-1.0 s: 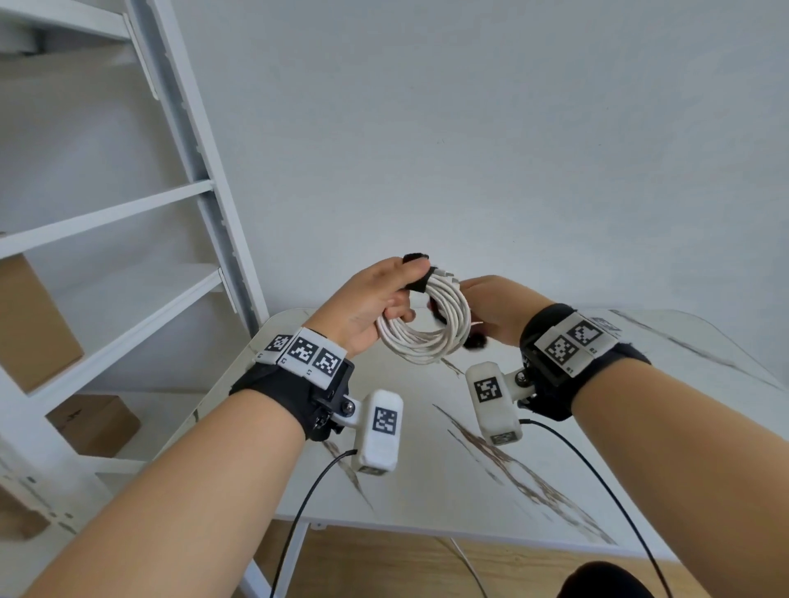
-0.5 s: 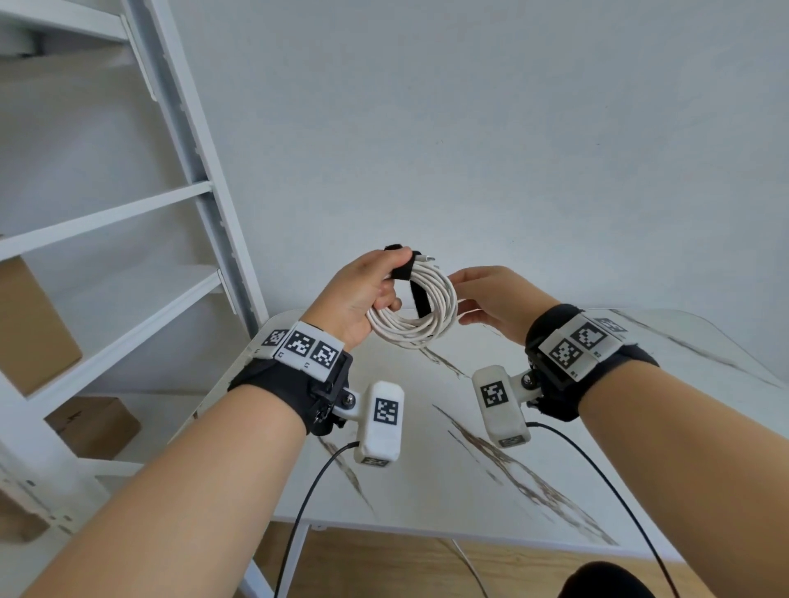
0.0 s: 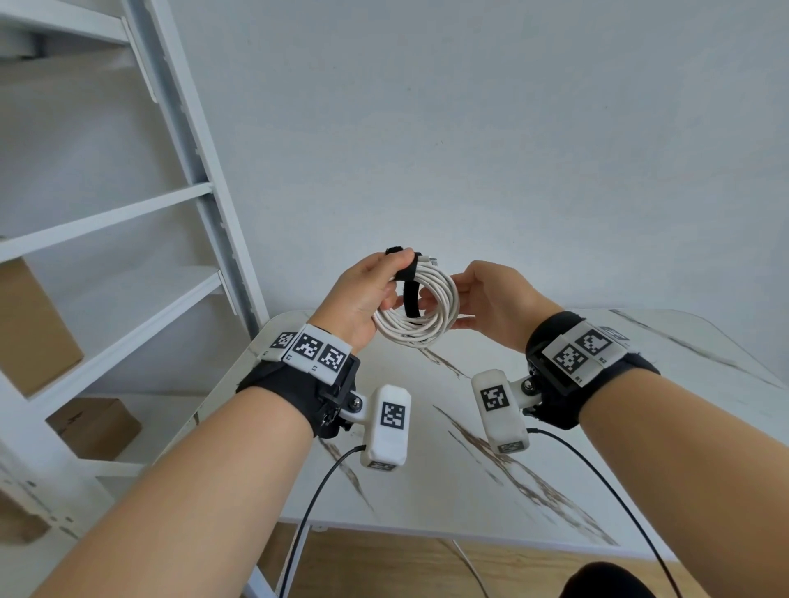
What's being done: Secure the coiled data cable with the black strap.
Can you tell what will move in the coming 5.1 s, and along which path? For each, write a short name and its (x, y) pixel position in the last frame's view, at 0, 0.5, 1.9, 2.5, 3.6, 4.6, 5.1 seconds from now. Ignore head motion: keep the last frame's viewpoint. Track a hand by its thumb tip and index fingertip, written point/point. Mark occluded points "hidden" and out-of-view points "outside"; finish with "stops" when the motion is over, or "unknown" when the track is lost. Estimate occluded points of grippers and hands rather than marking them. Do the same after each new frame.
coiled white data cable: (417, 305) (406, 302) (402, 297) (420, 301) (423, 298) (422, 303) (426, 321)
black strap: (408, 279) (394, 278) (414, 266) (432, 271) (422, 271) (421, 269) (436, 285)
left hand: (407, 253)/(409, 264) (398, 250)/(391, 271) (391, 244)/(380, 268) (415, 249)/(406, 265) (417, 242)/(408, 257) (414, 247)/(400, 268) (426, 261)/(411, 285)
right hand: (462, 283)/(428, 297) (428, 278)/(438, 292) (439, 283)/(430, 271) (451, 293)/(450, 291) (437, 290)/(418, 293) (447, 282)/(447, 280) (451, 265)/(443, 277)

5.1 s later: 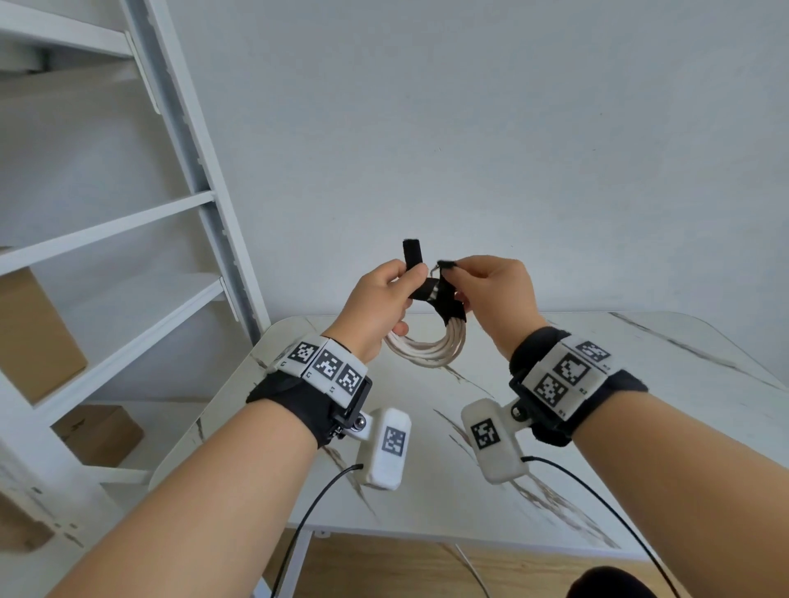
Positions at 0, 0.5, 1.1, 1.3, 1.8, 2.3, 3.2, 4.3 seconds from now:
coiled white data cable: (425, 325) (421, 339) (424, 334) (421, 339) (417, 349) (412, 348) (414, 352) (407, 346)
black strap: (435, 290) (436, 296) (438, 294) (439, 298) (439, 323) (436, 324) (435, 320) (432, 311)
left hand: (425, 266)/(410, 290) (434, 289)/(429, 295) (436, 286)/(422, 296) (437, 292)/(425, 299) (424, 296)/(443, 300) (429, 300)/(420, 290) (428, 301)/(414, 300) (421, 296)/(418, 296)
right hand: (449, 270)/(442, 282) (447, 287)/(448, 292) (453, 292)/(451, 298) (459, 302)/(443, 305) (468, 274)/(445, 318) (446, 314)/(429, 318) (447, 325)/(437, 318) (450, 273)/(449, 289)

